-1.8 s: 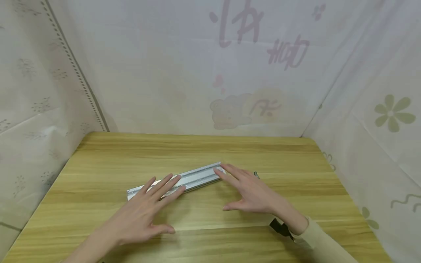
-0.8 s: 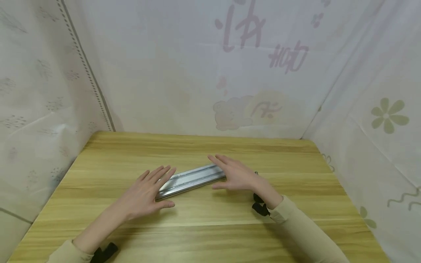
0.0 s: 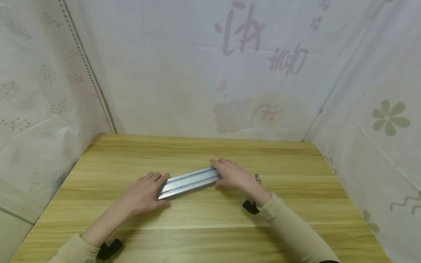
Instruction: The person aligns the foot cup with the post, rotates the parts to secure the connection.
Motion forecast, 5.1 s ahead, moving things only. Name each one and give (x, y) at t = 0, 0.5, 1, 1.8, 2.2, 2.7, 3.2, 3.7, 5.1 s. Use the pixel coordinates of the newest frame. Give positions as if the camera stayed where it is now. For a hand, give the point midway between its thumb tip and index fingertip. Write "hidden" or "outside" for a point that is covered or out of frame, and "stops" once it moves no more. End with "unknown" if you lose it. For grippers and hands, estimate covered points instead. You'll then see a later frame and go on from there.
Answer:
silver aluminium post: (187, 183) (188, 183) (188, 181) (195, 175) (198, 169) (202, 165) (209, 162) (214, 161) (215, 160)
left hand: (164, 190) (160, 192) (161, 190) (167, 188) (172, 184) (180, 175) (189, 180) (198, 181) (210, 172)
right hand: (207, 173) (210, 175) (210, 172) (215, 157) (220, 147) (224, 137) (231, 129) (228, 129) (216, 132)

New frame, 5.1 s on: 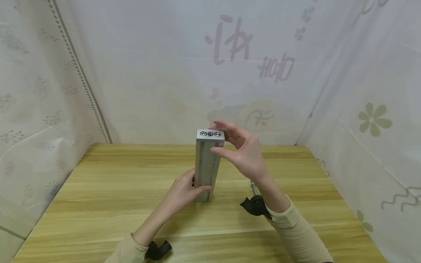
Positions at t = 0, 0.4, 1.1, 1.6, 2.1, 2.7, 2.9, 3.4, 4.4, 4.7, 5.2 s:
silver aluminium post: (208, 164) (208, 160) (211, 154) stops
left hand: (205, 177) (205, 174) (208, 167) (206, 166) (207, 155) (208, 148) stops
right hand: (208, 137) (209, 132) (213, 125) (223, 131) (239, 143) (249, 162) (249, 167) (247, 183) (246, 203) (244, 201) (248, 195)

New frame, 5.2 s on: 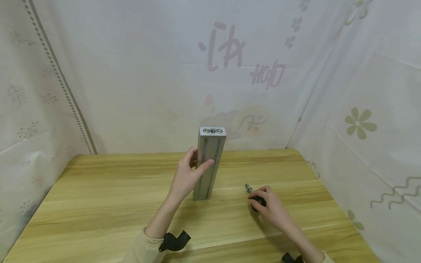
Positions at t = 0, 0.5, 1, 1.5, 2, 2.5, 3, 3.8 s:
black foot cup with threaded stem: (255, 199) (262, 190) (268, 170) (271, 144) (276, 114) (261, 94) (232, 94) (217, 100)
right hand: (245, 202) (254, 190) (262, 164) (265, 134) (270, 99) (258, 76) (226, 76) (204, 86)

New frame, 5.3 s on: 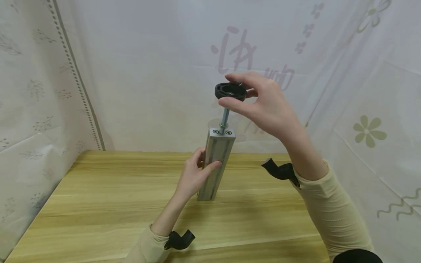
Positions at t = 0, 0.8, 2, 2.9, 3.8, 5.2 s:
right hand: (218, 89) (226, 81) (229, 81) (231, 81) (229, 80) (236, 79)

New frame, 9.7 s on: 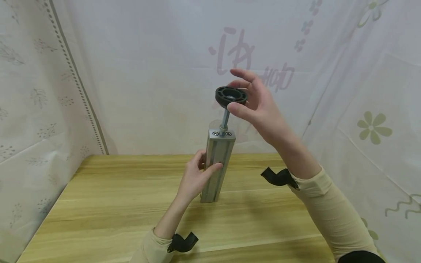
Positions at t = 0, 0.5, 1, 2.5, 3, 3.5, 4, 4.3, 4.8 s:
right hand: (224, 86) (232, 82) (226, 85) (231, 83) (230, 82) (229, 86) (230, 83) stops

